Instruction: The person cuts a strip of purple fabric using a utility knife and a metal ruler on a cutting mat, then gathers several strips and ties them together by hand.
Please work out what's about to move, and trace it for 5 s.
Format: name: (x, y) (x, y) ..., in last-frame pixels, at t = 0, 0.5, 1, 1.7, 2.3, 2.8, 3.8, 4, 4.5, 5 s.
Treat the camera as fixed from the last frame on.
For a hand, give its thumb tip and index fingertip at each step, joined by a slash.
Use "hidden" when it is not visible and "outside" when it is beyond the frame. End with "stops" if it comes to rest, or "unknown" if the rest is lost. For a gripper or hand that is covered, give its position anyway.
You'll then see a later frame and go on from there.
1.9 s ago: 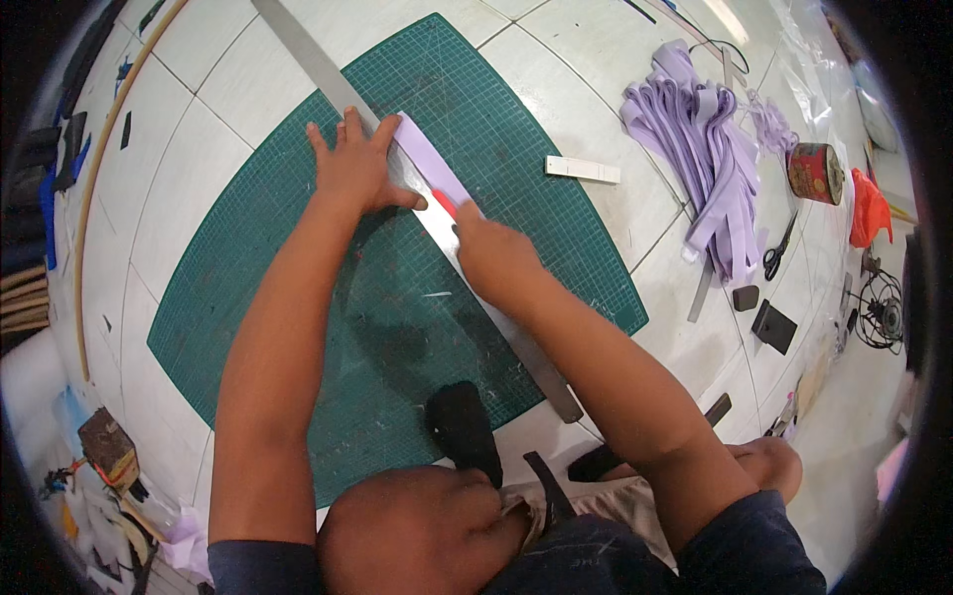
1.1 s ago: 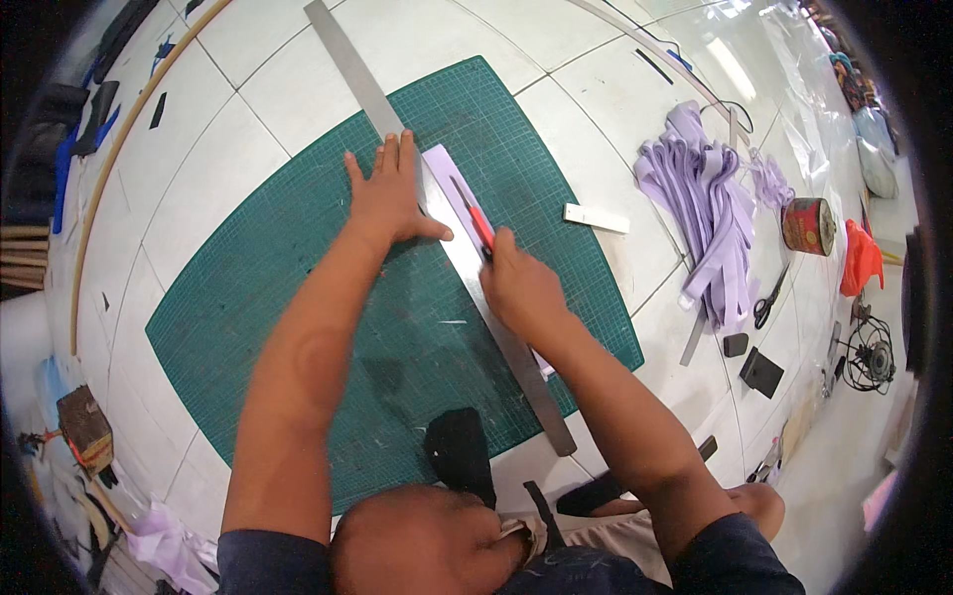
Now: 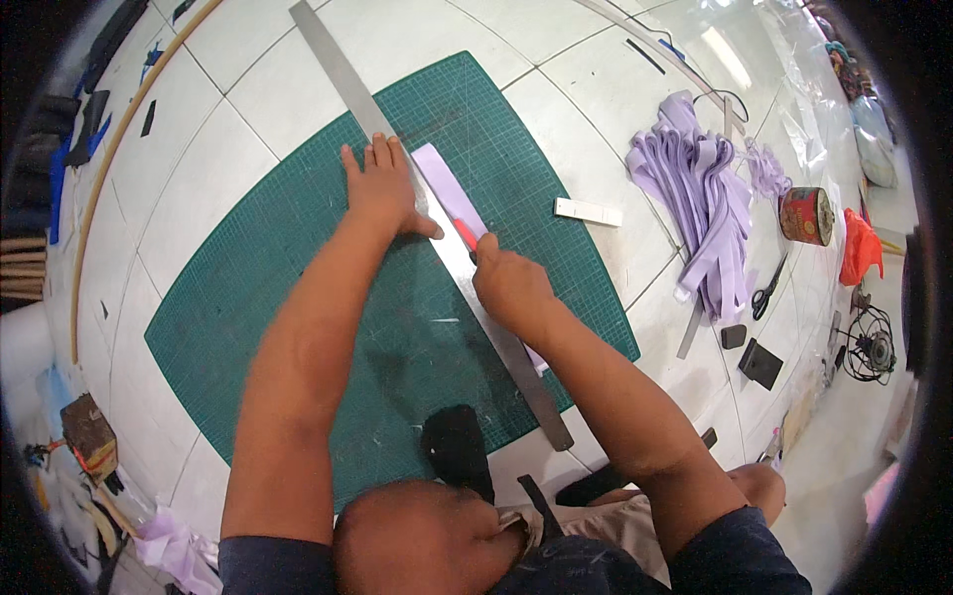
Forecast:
red utility knife: (465, 234) (434, 188) (435, 182) (506, 304) (612, 327) (629, 357) (648, 364) stops
long metal ruler: (430, 208) (427, 193) (426, 198) (428, 221) (430, 241) stops
wide folded purple fabric strip: (460, 208) (460, 208) (460, 208) (460, 208) (511, 268) (551, 239) (745, 427) (690, 387) (639, 356) (565, 337)
right hand: (480, 261)/(491, 258) (445, 224)/(461, 215) (445, 213)/(459, 206) (520, 331)/(529, 326) (601, 355)/(615, 353) (620, 371)/(631, 372) (588, 283)/(611, 264) (630, 300)/(649, 292) (634, 305)/(653, 303) (581, 355)/(609, 315)

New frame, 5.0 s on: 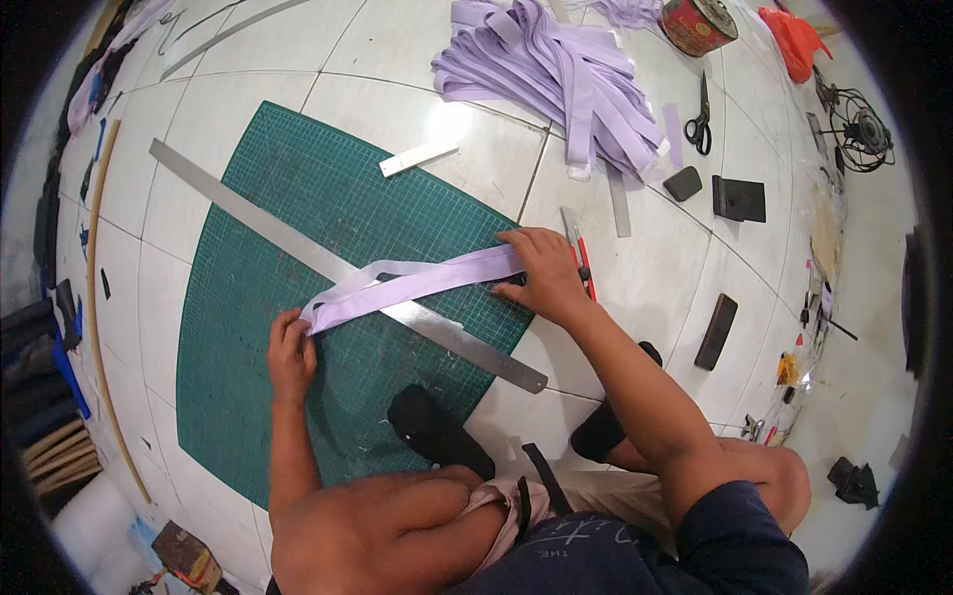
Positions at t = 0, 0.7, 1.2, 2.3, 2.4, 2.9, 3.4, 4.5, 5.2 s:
wide folded purple fabric strip: (412, 286) (418, 282) (418, 281) (419, 282) (419, 282) (420, 282) (421, 281) (498, 131) (598, 32)
left hand: (303, 339)/(303, 324) (305, 330)/(302, 317) (306, 331)/(303, 317) (306, 328)/(302, 318) (306, 329)/(302, 317) (306, 330)/(302, 315) (309, 328)/(305, 317) (314, 109)/(301, 95) outside
right hand: (503, 290)/(503, 237) (520, 273)/(521, 223) (510, 268)/(535, 249) (523, 261)/(531, 261) (524, 261)/(532, 262) (514, 298)/(522, 291) (493, 319)/(498, 308) (638, 216)/(623, 171) (610, 91)/(618, 72)

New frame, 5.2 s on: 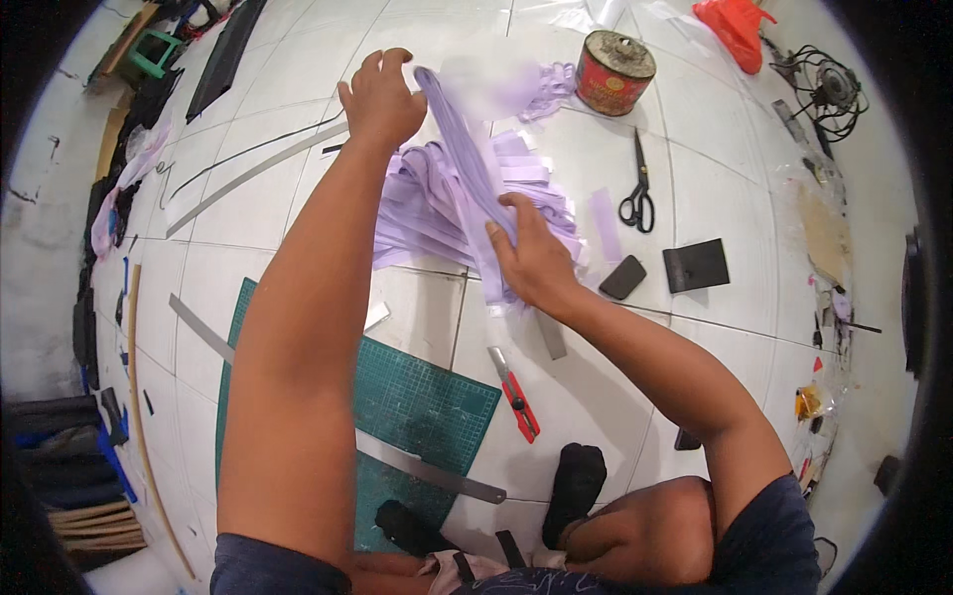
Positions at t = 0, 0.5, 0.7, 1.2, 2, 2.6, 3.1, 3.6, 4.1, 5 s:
long metal ruler: (372, 448) (312, 414) (319, 408) (316, 381) (310, 322) (278, 328) stops
wide folded purple fabric strip: (469, 171) (471, 234) (471, 234) hidden hidden hidden hidden hidden hidden hidden
thin purple fabric offcut: hidden hidden hidden (329, 385) (342, 407) (223, 445) (241, 402) (214, 439) (231, 458) (279, 462)
left hand: (414, 88)/(400, 58) (316, 429)/(302, 413) (289, 421)/(280, 420) (239, 370)/(238, 372) (286, 360)/(267, 352) (264, 357)/(259, 327) (221, 325)/(233, 330) (177, 356)/(190, 360) (205, 399)/(213, 395) (347, 391)/(335, 355)
right hand: (493, 233)/(505, 202) (474, 317)/(466, 272) (469, 460)/(459, 426) (464, 458)/(469, 440) (403, 429)/(404, 404) (247, 370)/(262, 356) (272, 396)/(290, 323) (392, 346)/(400, 349) (507, 312)/(537, 307) (499, 413)/(509, 375)

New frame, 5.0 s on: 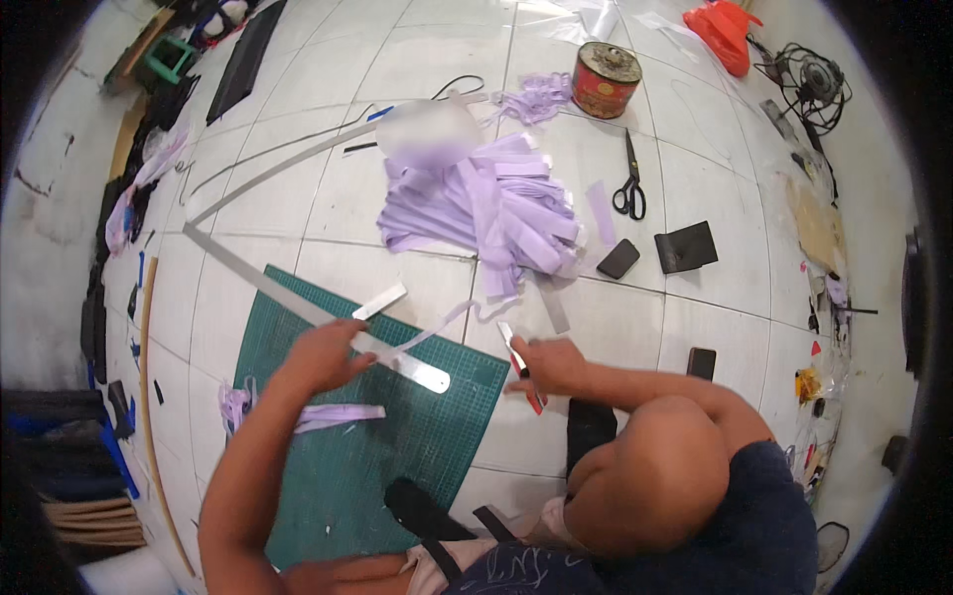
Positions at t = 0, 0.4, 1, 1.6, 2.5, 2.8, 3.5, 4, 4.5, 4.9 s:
red utility knife: (523, 372) (566, 333) (608, 324) (608, 329) (612, 307) stops
bundle of purple fabric strips: (491, 223) (491, 223) (480, 203) (472, 216) (535, 174) (483, 249) (422, 388) (433, 372) stops
left hand: (366, 362)/(355, 329) (443, 326)/(425, 303) (433, 151)/(414, 141) (446, 160)/(432, 150) (529, 161)/(529, 141) (488, 214)/(487, 169) (380, 332)/(372, 316) (431, 166)/(399, 153) (437, 172)/(425, 156) (409, 156)/(405, 140)
right hand: (508, 386)/(517, 350) (573, 361)/(574, 342) (616, 348)/(619, 321) (616, 351)/(623, 328) (551, 274)/(581, 179) (485, 359)/(465, 319) (451, 468)/(478, 472) (496, 442)/(503, 429) (498, 428)/(500, 413) (506, 407)/(503, 396)

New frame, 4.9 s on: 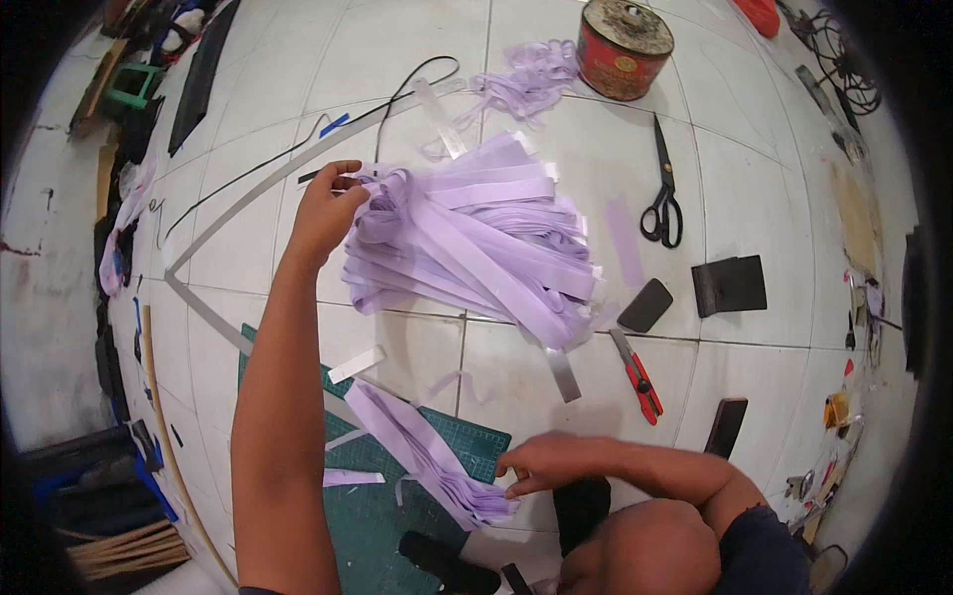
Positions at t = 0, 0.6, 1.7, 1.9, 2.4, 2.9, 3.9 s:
bundle of purple fabric strips: (476, 260) (465, 258) (463, 330) (402, 348) (374, 503) (409, 465) (404, 464)
bundle of purple fabric strips: hidden hidden hidden hidden hidden (502, 259) (476, 252)
left hand: (364, 193)/(360, 168) (385, 239)/(368, 220) (436, 347)/(416, 289) (357, 363)/(325, 308) (309, 463)/(295, 431) (364, 427)/(349, 407) (377, 421)/(342, 397)
right hand: (505, 489)/(504, 468) (429, 207)/(403, 183) (433, 338)/(382, 248) (444, 431)/(405, 356) (432, 566)/(419, 531) (455, 447)/(450, 428) (421, 205)/(406, 195)

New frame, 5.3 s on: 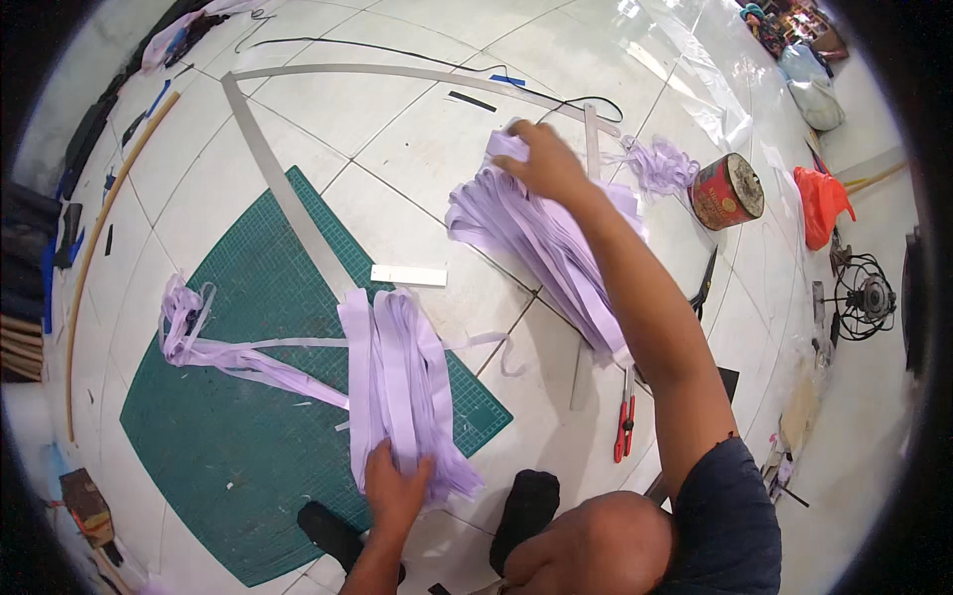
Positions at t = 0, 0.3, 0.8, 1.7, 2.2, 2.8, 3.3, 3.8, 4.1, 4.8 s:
bundle of purple fabric strips: hidden hidden hidden (567, 246) (567, 246) (570, 249) (600, 267) (623, 332) (505, 369) (411, 395)
left hand: (427, 457)/(388, 442) (428, 464)/(382, 442) (400, 449)/(365, 423) (398, 439)/(374, 415) (393, 440)/(373, 416) (399, 438)/(380, 413) (418, 407)/(397, 376) (622, 384)/(616, 317) (493, 469)/(490, 421) (409, 446)/(373, 430)
right hand: (480, 178)/(489, 149) (495, 173)/(533, 150) (527, 168)/(535, 161) (541, 149)/(548, 152) (549, 183)/(542, 164) (543, 185)/(526, 164) (577, 197)/(573, 186) (655, 338)/(666, 327) (544, 307)/(551, 288) (441, 253)/(438, 221)

